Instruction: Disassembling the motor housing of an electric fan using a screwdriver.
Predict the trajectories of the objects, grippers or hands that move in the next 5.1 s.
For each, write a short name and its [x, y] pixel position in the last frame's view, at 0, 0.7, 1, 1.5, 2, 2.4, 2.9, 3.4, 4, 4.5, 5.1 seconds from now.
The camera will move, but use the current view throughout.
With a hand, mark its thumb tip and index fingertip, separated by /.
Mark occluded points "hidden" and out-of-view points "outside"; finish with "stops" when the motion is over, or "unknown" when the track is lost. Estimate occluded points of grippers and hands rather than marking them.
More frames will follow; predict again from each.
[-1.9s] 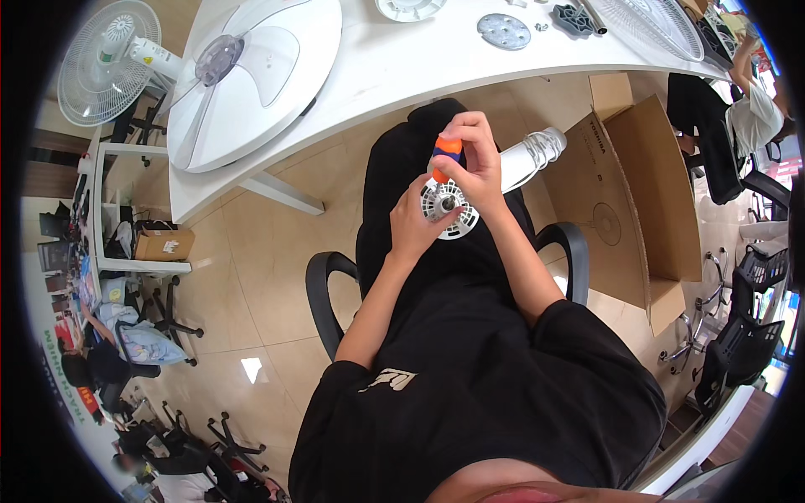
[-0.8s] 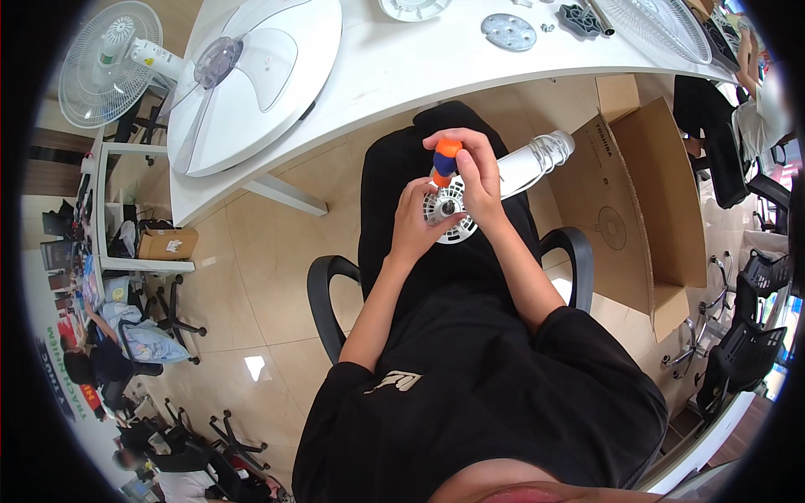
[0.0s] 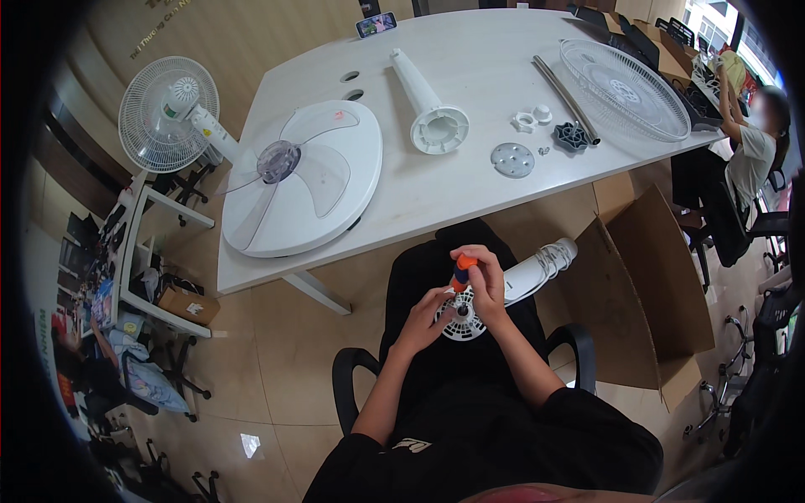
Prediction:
orange and blue screwdriver: [462, 274] [452, 279] [450, 276] [452, 273] [452, 271] [452, 270] [472, 261] [465, 257] [460, 265] stops
left hand: [456, 310]/[452, 294] [449, 306]/[448, 294] [454, 304]/[450, 292] [454, 298]/[453, 281] [453, 297]/[452, 281] [455, 291]/[453, 279] [457, 293]/[448, 291] [453, 298]/[450, 283] stops
right hand: [458, 273]/[461, 255] [448, 282]/[451, 263] [444, 286]/[448, 260] [440, 282]/[445, 258] [442, 276]/[445, 254] [443, 275]/[443, 254] [471, 258]/[479, 235] [466, 256]/[471, 232] [459, 265]/[461, 242] [454, 267]/[459, 247] [453, 267]/[457, 248]

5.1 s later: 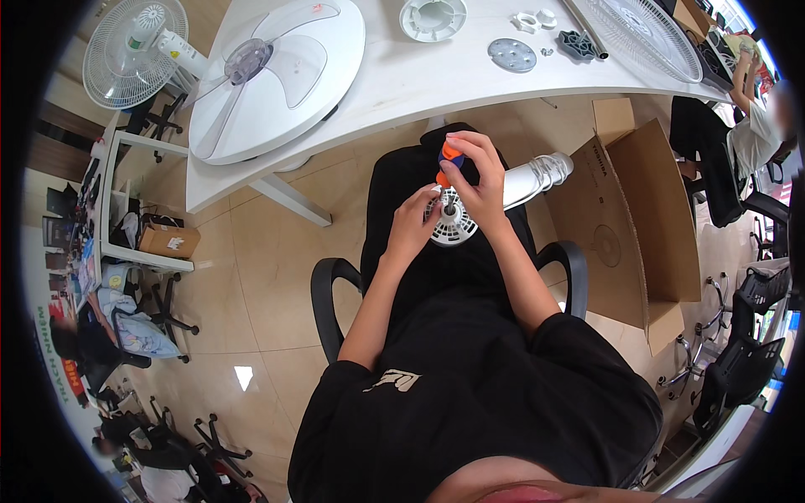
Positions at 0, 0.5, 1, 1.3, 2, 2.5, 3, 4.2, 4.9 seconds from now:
orange and blue screwdriver: [449, 161] [447, 161] [446, 165] [437, 163] [440, 170] [436, 170] [432, 172] [437, 169] [441, 166]
right hand: [442, 164]/[447, 141] [443, 163]/[445, 140] [436, 171]/[444, 146] [432, 169]/[436, 140] [438, 171]/[440, 147] [427, 177]/[426, 152] [427, 182]/[421, 154] [425, 183]/[432, 157] [433, 169]/[435, 147]

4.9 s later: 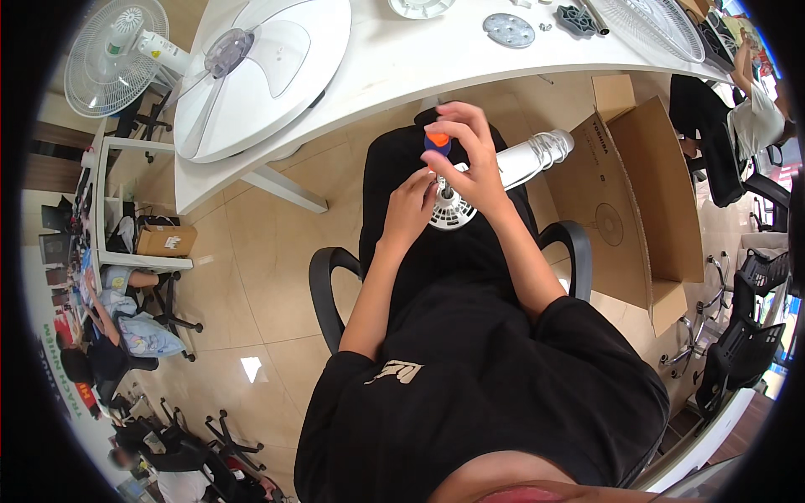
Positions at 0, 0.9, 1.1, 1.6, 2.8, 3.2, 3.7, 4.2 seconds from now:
orange and blue screwdriver: [438, 146] [444, 140] [441, 140] [444, 136] [443, 135] [447, 136] [447, 134] [463, 155]
right hand: [430, 150]/[431, 127] [442, 143]/[439, 116] [437, 145]/[435, 114] [442, 139]/[441, 109] [439, 141]/[438, 112] [442, 138]/[443, 110] [444, 140]/[444, 111] [448, 165]/[450, 145]

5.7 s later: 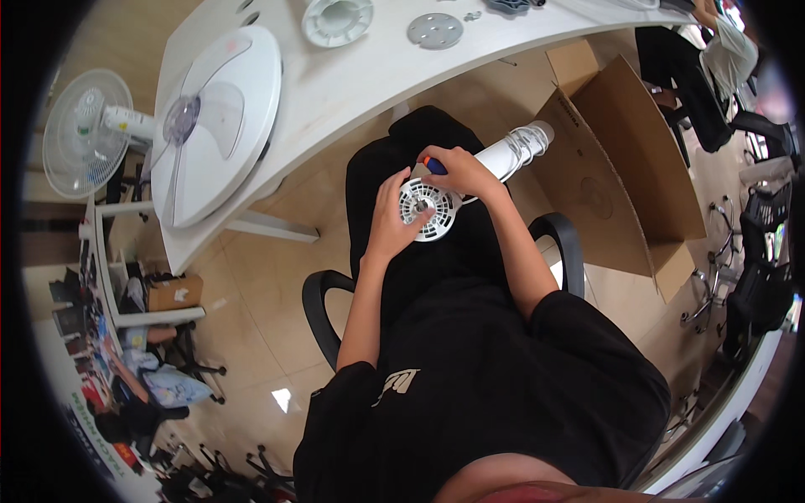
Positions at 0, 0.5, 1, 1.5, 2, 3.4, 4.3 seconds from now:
orange and blue screwdriver: [434, 166] [454, 148] [439, 149] [434, 151] [432, 152] [407, 165] [414, 159]
left hand: [433, 209]/[413, 175] [442, 220]/[420, 186] [440, 219]/[428, 191] stops
right hand: [426, 180]/[422, 161] [428, 131]/[441, 122] [415, 141]/[430, 132] [406, 149]/[424, 135] [405, 150]/[422, 136] [403, 178]/[393, 151] [412, 154]/[402, 138]

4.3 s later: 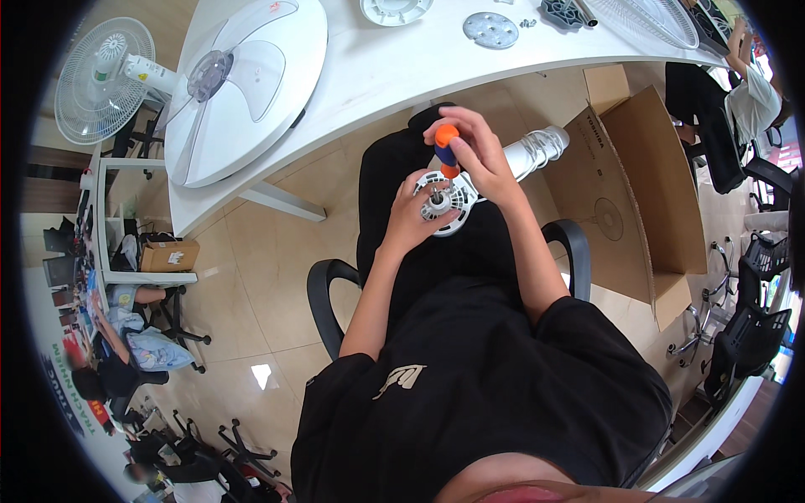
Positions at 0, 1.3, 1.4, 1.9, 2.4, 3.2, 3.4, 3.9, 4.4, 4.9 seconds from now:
left hand: [456, 215]/[446, 187] [457, 192]/[446, 186] [458, 192]/[446, 185] [456, 192]/[444, 186] [458, 193]/[446, 186] [457, 193]/[445, 187] [457, 192]/[445, 186] [457, 194]/[445, 188] stops
right hand: [446, 145]/[439, 128] [434, 161]/[436, 138] [434, 157]/[435, 138] [441, 153]/[438, 137] [433, 162]/[436, 135] [441, 151]/[444, 129] [436, 155]/[442, 128] [432, 162]/[433, 138] [439, 150]/[437, 124] [443, 150]/[434, 120]

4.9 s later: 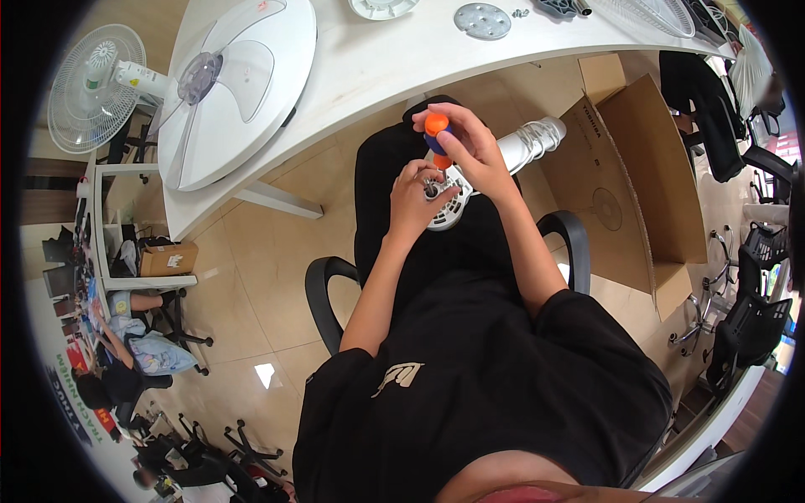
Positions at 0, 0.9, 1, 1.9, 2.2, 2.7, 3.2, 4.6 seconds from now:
right hand: [436, 141]/[426, 111] [445, 128]/[430, 108] [443, 129]/[429, 110] [423, 147]/[424, 124] [421, 147]/[431, 122] [419, 152]/[435, 124] [434, 140]/[437, 116] [458, 122]/[451, 101]

